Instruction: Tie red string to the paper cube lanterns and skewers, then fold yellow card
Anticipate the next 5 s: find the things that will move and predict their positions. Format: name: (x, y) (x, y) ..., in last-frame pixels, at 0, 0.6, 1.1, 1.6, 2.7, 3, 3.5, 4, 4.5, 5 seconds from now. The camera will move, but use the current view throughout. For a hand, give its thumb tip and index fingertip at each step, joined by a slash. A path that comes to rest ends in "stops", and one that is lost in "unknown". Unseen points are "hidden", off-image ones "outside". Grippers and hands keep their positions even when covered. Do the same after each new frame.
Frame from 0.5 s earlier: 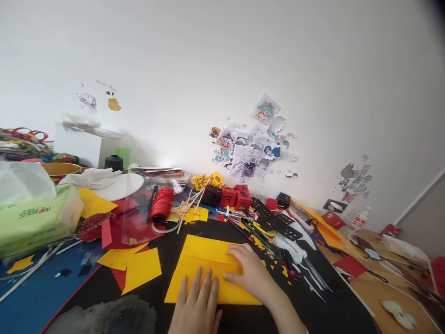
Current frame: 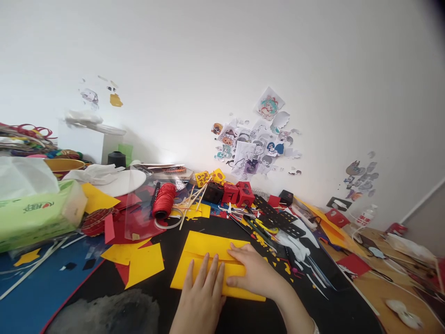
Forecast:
left hand: (221, 288)/(226, 267) (229, 291)/(222, 267) (226, 290)/(220, 264) (225, 287)/(220, 263) (223, 288)/(220, 259) (215, 281)/(206, 254) (214, 277)/(212, 252) (214, 276)/(212, 251) (213, 276)/(212, 251) (191, 290)/(200, 260)
right hand: (226, 285)/(227, 251) (225, 285)/(227, 251) (224, 283)/(227, 250) (223, 282)/(227, 250) (225, 271)/(226, 249) (224, 272)/(225, 249) (225, 270)/(226, 249) (222, 264)/(222, 249) (229, 247)/(223, 242) (238, 250)/(229, 242)

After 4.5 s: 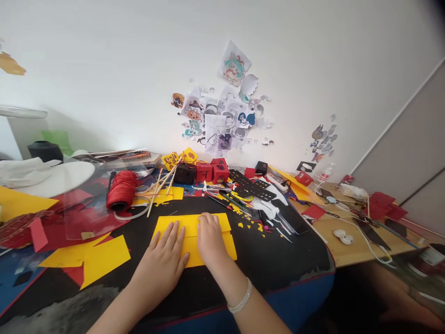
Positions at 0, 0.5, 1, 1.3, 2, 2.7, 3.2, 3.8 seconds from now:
large yellow card sheet: (193, 239) (190, 240) (193, 236) (196, 216) (204, 238) (191, 263) (192, 260) (191, 259)
left hand: (187, 252)/(186, 231) (162, 271)/(171, 242) (190, 258)/(188, 238) (184, 226)/(183, 239) (186, 229)/(179, 245) (192, 240)/(191, 250) (187, 244)/(191, 249) (195, 267)/(198, 243)
right hand: (202, 223)/(196, 220) (211, 224)/(203, 219) (236, 219)/(229, 213) (229, 225)/(229, 216) (232, 209)/(227, 205) (199, 232)/(206, 239) (198, 233)/(204, 240) (198, 234)/(202, 238)

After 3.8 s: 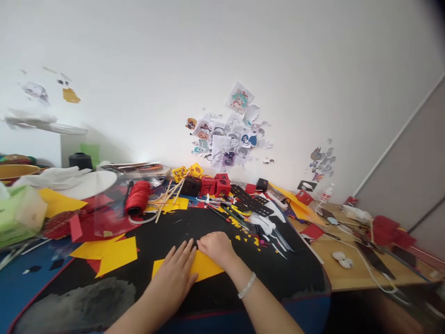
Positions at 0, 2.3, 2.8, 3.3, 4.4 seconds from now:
right hand: (200, 243)/(203, 248) (282, 230)/(290, 220) (285, 227)/(281, 220) (201, 247)/(200, 232) (202, 229)/(204, 220)

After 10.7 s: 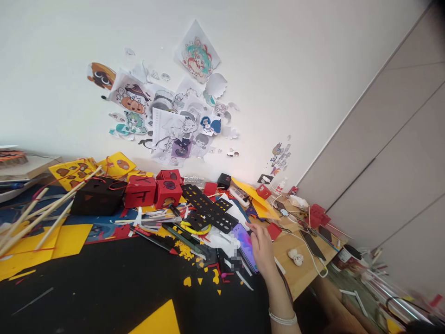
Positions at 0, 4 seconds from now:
right hand: (254, 232)/(248, 225) outside/(125, 306)

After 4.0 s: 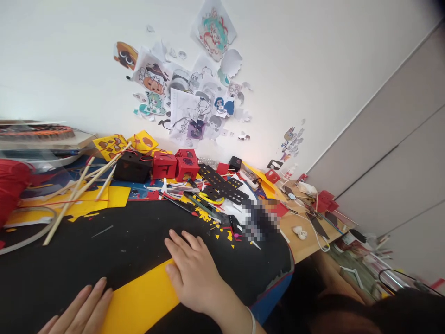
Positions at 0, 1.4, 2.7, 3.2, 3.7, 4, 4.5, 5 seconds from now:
large yellow card sheet: (141, 300) hidden hidden hidden (118, 320) (124, 320) (127, 315) (131, 309)
right hand: (167, 268)/(164, 241) (259, 212)/(255, 209) (270, 220)/(266, 218) (207, 237)/(199, 222) (157, 269)/(147, 245) (162, 233)/(157, 224) (163, 227)/(163, 227) (156, 219)/(162, 222)

